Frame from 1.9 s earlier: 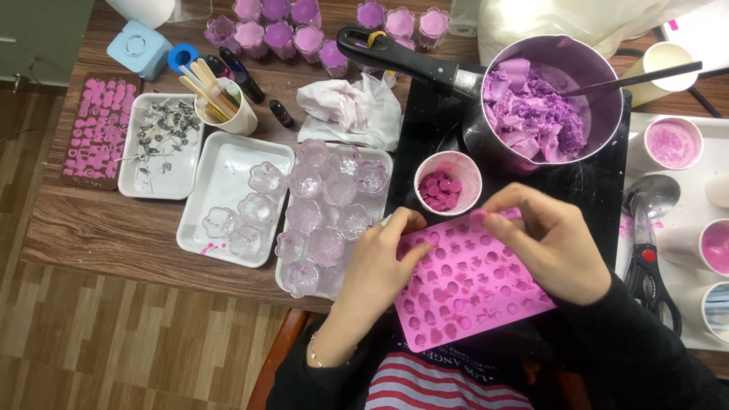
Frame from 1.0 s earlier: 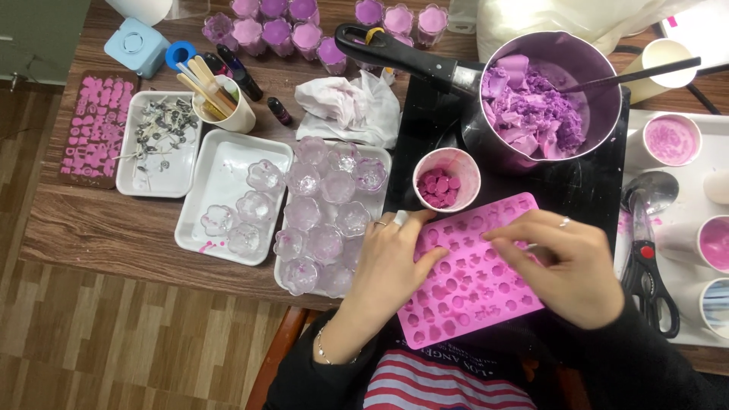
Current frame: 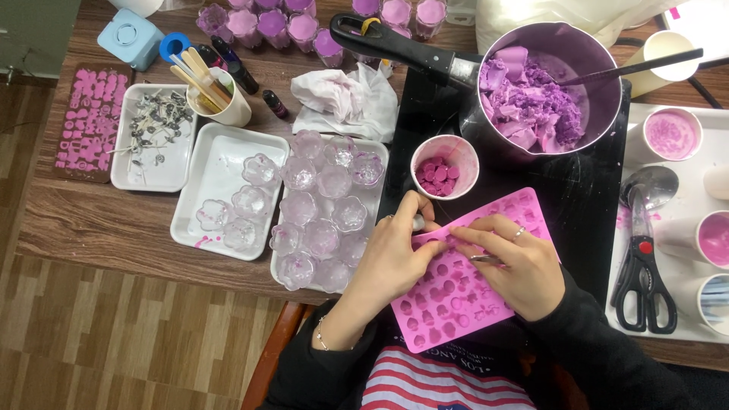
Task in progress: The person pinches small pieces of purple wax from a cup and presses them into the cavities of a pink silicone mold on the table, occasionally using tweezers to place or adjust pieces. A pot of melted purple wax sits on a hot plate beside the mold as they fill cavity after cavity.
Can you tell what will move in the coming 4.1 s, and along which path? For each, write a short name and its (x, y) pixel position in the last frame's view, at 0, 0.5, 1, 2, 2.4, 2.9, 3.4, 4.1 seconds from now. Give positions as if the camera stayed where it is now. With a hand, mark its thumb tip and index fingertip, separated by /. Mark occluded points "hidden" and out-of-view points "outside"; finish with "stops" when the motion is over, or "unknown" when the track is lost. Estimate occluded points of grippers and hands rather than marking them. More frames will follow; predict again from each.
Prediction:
metal tweezers: (485, 260) (479, 259) (490, 248) (489, 187) (508, 202) (507, 254) (496, 259) (482, 266)
left hand: (445, 242)/(427, 214) (442, 241)/(424, 216) (444, 245)/(434, 217) (446, 249)/(449, 221) (459, 249)/(448, 233) (458, 249)/(456, 239) (453, 248)/(455, 237) (449, 245)/(451, 236)
right hand: (466, 255)/(455, 229) (459, 257)/(454, 231) (467, 246)/(463, 230) (464, 186)/(466, 173) (476, 199)/(477, 183) (485, 258)/(470, 235) (476, 259)/(464, 232) (469, 258)/(459, 234)

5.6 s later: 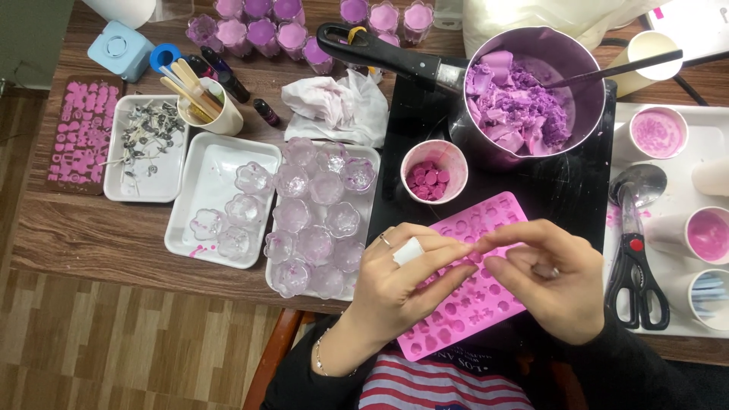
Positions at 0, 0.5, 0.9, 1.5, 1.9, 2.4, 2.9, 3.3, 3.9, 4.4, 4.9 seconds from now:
pink silicone mold: (464, 277) (467, 283) (466, 283) (465, 276) (474, 278) (475, 274) (477, 274) stops
metal tweezers: (544, 270) (507, 197) (523, 229) (467, 247) (477, 239) (486, 241) (472, 268) (470, 263) (487, 249) (492, 247) (508, 246)
small pink wax piece: (474, 255) (456, 188) hidden hidden hidden hidden hidden hidden hidden hidden hidden
small pink wax piece: hidden hidden hidden hidden hidden hidden hidden hidden (450, 240) (454, 255) (458, 252)
left hand: (471, 271)/(465, 248) (441, 246)/(434, 221) (432, 258)/(419, 217) (428, 252)/(431, 213) (431, 264)/(420, 224) (426, 250)/(415, 227) (425, 247)/(400, 216) (427, 247)/(401, 220) (428, 246)/(417, 231) (453, 265)/(452, 246) (458, 264)/(456, 244)
right hand: (494, 263)/(492, 239) (463, 194)/(464, 178) (474, 226)/(473, 205) (457, 254)/(439, 221) (469, 245)/(451, 223) (465, 244)/(459, 220) (449, 267)/(438, 236) (448, 264)/(443, 238) (456, 255)/(456, 241) (462, 260)/(460, 253) (482, 246)/(466, 251)

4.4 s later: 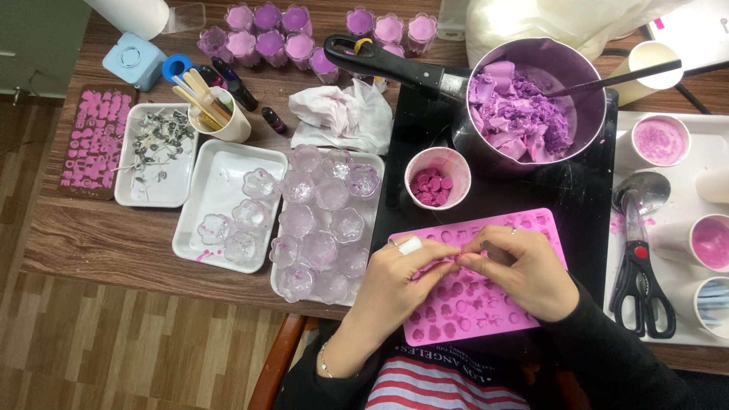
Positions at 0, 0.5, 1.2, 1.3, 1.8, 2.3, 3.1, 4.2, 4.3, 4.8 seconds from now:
metal tweezers: (494, 251) (510, 249) (545, 246) (538, 248) (529, 250) (528, 251) (538, 262) stops
right hand: (464, 264)/(463, 257) (484, 250)/(469, 254) (565, 240)/(520, 243) (541, 246)/(516, 244) (510, 259)/(507, 249) (507, 260)/(504, 250) (506, 271)/(506, 263) stops

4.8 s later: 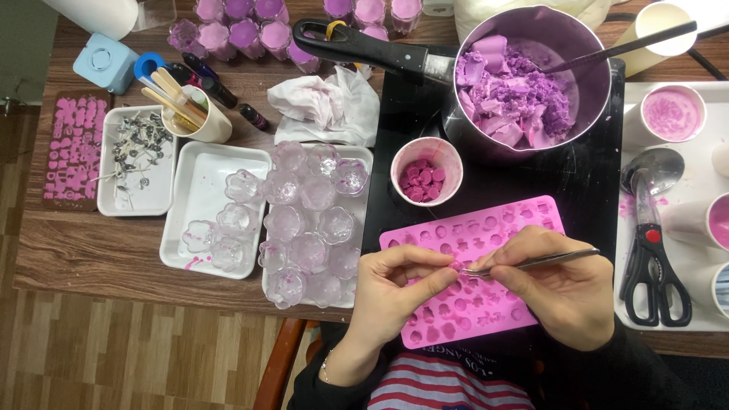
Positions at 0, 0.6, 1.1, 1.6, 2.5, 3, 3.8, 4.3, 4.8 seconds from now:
metal tweezers: (532, 262) (533, 262) (532, 258) (537, 258) (532, 247) (526, 247) (503, 253) (486, 254) (483, 259)
small pink wax piece: (458, 266) (451, 258) (457, 267) (456, 266) (456, 265) (434, 223) hidden hidden hidden
left hand: (450, 278)/(450, 258) (446, 269)/(450, 249) (447, 275)/(450, 258) (447, 277)/(448, 257) (445, 275)/(450, 254) (435, 237)/(430, 216) (401, 244)/(385, 218) (411, 259)/(397, 241) (412, 256)/(399, 226)
right hand: (501, 275)/(501, 267) (498, 274)/(499, 264) (499, 269)/(499, 261) (503, 267)/(502, 261) (507, 258)/(507, 249) (501, 260)/(498, 252) (474, 271)/(470, 256) (458, 268)/(455, 253) (467, 264)/(458, 253)

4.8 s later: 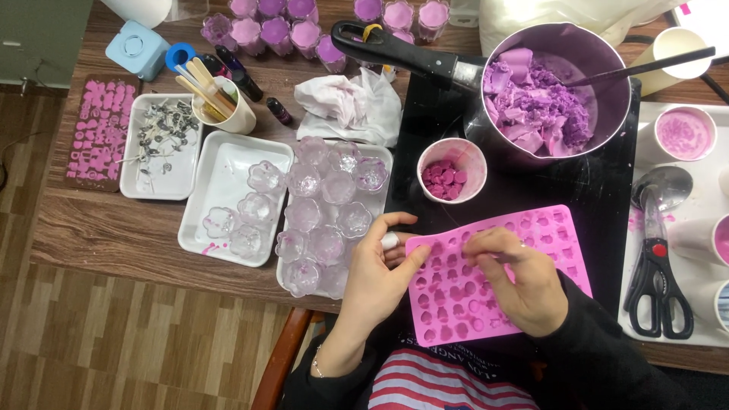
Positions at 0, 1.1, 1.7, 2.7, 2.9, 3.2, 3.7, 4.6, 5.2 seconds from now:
metal tweezers: (496, 257) (468, 277) (503, 292) (515, 276) (516, 258) (508, 226) (524, 244) (468, 272) (473, 275)
small pink wax piece: hidden hidden (467, 260) (467, 260) (466, 247) (455, 182) hidden hidden hidden
left hand: (427, 250)/(415, 221) (432, 248)/(403, 221) (434, 244)/(423, 231) (461, 272)/(463, 255) (462, 255)/(459, 245) (449, 189)/(447, 178) (435, 216)/(428, 202) (435, 264)/(409, 220) (436, 259)/(401, 211)
right hand: (480, 262)/(471, 250) (448, 266)/(447, 247) (471, 266)/(475, 255) (475, 276)/(471, 251) (478, 265)/(474, 238) (470, 229)/(464, 176) (490, 240)/(481, 215) (469, 276)/(447, 248) (460, 269)/(452, 248)

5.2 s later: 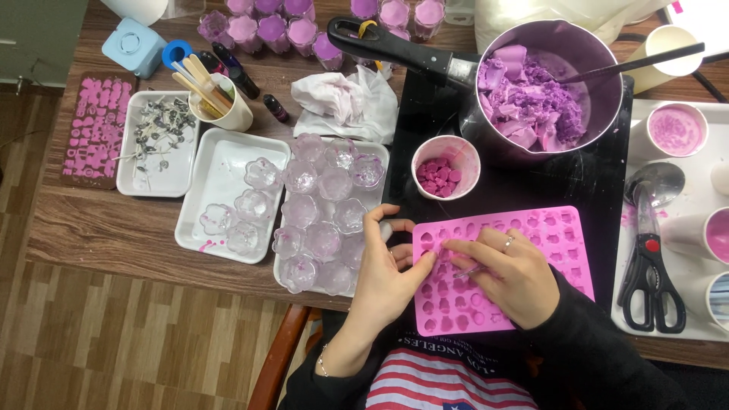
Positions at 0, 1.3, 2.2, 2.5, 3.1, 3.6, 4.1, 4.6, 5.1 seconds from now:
metal tweezers: (469, 271) (479, 254) (511, 251) (514, 265) (524, 283) (540, 299) (545, 307) (530, 294) (523, 279)
small pink wax piece: hidden hidden (469, 244) (465, 259) (473, 268) (483, 277) (484, 283) (476, 274) (470, 264)
left hand: (433, 256)/(397, 208) (442, 256)/(442, 229) (454, 258)/(458, 246) (453, 258)/(455, 241) (463, 270)/(460, 243) (467, 287)/(467, 254) (473, 291)/(470, 259) (468, 285)/(462, 252) (458, 266)/(460, 247)
right hand: (457, 266)/(449, 244) (478, 260)/(460, 234) (484, 253)/(474, 235) (470, 279)/(465, 247) (471, 287)/(473, 253) (482, 294)/(487, 259) (480, 299)/(492, 266) (477, 294)/(482, 259) (476, 276)/(480, 257)

